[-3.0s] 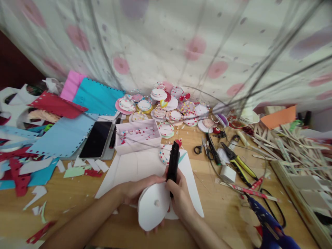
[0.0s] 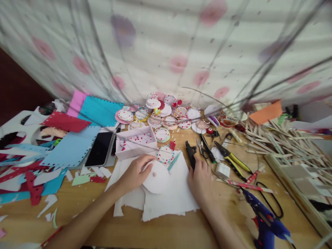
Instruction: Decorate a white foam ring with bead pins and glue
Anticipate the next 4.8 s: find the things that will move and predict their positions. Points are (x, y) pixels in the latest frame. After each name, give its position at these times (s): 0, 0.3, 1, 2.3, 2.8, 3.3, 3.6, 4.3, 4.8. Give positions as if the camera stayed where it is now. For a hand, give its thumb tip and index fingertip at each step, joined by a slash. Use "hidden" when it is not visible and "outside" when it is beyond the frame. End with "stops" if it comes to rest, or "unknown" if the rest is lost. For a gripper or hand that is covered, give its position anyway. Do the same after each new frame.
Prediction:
small white foam disc with red and blue beads: (165, 155) (167, 155) (163, 148) (128, 192) (132, 176) (141, 171) (142, 173) stops
blue hot glue gun: (266, 217) (266, 217) (266, 217) hidden (200, 176) (179, 174) stops
teal pen: (173, 162) (173, 162) (187, 151) (178, 153) stops
left hand: (152, 164)/(157, 160) (163, 161)/(168, 159) (168, 156)/(165, 156) (131, 190)/(126, 181) (133, 175)/(132, 173) (141, 168)/(140, 164) (142, 169)/(141, 165) stops
right hand: (193, 167)/(193, 156) (183, 175)/(176, 166) (188, 174)/(182, 163) unknown

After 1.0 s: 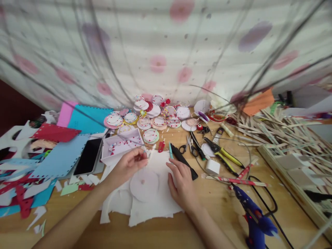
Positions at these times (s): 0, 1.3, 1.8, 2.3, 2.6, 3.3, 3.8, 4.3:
small white foam disc with red and blue beads: (146, 151) (115, 199) (118, 182) (128, 176) (130, 178) stops
blue hot glue gun: (255, 214) hidden (184, 177) (166, 176) (166, 177) (166, 176) (165, 177) (165, 179)
teal pen: (171, 151) (156, 156) stops
left hand: (147, 159)/(146, 160) (115, 196)/(112, 188) (116, 181)/(117, 179) (124, 174)/(125, 170) (125, 174)/(127, 170) stops

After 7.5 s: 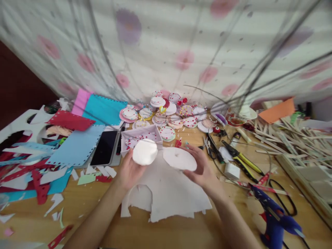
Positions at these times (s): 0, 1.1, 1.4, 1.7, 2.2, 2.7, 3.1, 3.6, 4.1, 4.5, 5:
large white foam disc with center peg: (179, 158) (181, 169) (180, 170) (178, 171) (172, 172) (171, 171) (170, 171) (171, 170) (172, 170) (172, 171) (176, 170)
small white foam disc with red and blue beads: (145, 152) (152, 160) (154, 160) (157, 160) (162, 163) (164, 166) (165, 167) (166, 167) (166, 167) (166, 167) (173, 165)
left hand: (133, 146)/(144, 142) (138, 153)/(154, 151) (145, 158)/(155, 149) (151, 162)/(158, 151) (156, 171)/(162, 155) (157, 175)/(164, 158) (159, 176)/(166, 158) (160, 178)/(166, 159) (161, 180)/(168, 160) (161, 179)/(168, 160) (163, 188)/(164, 155)
right hand: (182, 172)/(188, 149) (193, 171)/(185, 151) (189, 178)/(185, 152) (175, 191)/(186, 154) (164, 194)/(181, 155) (163, 192)/(180, 155) (162, 191)/(178, 155) (162, 190)/(178, 154) (163, 190)/(179, 154) (163, 190)/(178, 155) (187, 173)/(177, 151)

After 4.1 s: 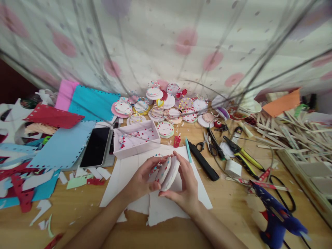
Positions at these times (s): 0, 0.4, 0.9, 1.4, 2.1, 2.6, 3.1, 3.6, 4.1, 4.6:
large white foam disc with center peg: (171, 174) (171, 174) (175, 173) (167, 184) (164, 169) (164, 178) (162, 177) (159, 184) stops
small white foam disc with red and blue beads: (164, 170) (164, 171) (172, 169) (171, 185) (166, 166) (168, 174) (165, 176) (159, 183) stops
left hand: (159, 187)/(166, 161) (159, 186)/(166, 161) (161, 196)/(162, 157) (140, 167)/(145, 150) (162, 193)/(152, 163) (139, 188)/(129, 201) (94, 206)/(98, 192) (161, 196)/(159, 167) (162, 197)/(161, 171) (161, 190)/(161, 168)
right hand: (160, 196)/(178, 156) (161, 196)/(178, 156) (189, 178)/(177, 151) (177, 166)/(165, 168) (174, 158)/(165, 156) (171, 163)/(166, 165) (171, 164)/(165, 161) (166, 171)/(161, 166) (171, 173)/(165, 162) (169, 177)/(165, 178)

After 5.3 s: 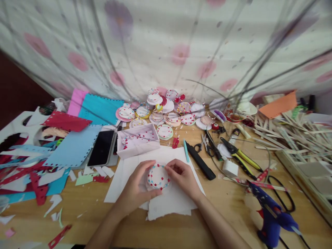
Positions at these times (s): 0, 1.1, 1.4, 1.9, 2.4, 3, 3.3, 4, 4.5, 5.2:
left hand: (159, 187)/(155, 163) (153, 179)/(152, 179) (153, 177)/(152, 178) (154, 181)/(149, 162) (158, 186)/(156, 168) (158, 186)/(157, 168) (160, 187)/(158, 168) (161, 189)/(160, 169) (161, 184)/(158, 168) (161, 184)/(158, 166)

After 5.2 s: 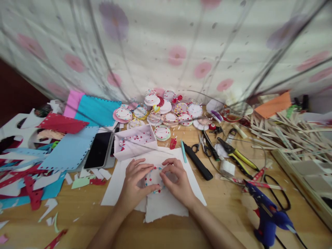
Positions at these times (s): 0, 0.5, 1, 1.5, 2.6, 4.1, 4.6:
large white foam disc with center peg: (156, 183) (156, 183) (156, 183) (153, 182) (157, 179) (189, 132) (194, 133)
small white foam disc with red and blue beads: (155, 180) (155, 180) (155, 180) (159, 179) (156, 171) (189, 128) (194, 130)
left hand: (159, 186)/(155, 168) (156, 186)/(154, 165) (134, 178)/(138, 172) (149, 177)/(145, 164) (145, 167)/(156, 167) (189, 131)/(187, 125) (189, 130)/(189, 124)
right hand: (163, 174)/(162, 176) (166, 170)/(165, 172) (168, 168)/(165, 167) (170, 165)/(165, 167) (161, 186)/(157, 170) (161, 202)/(156, 199) (161, 195)/(158, 193)

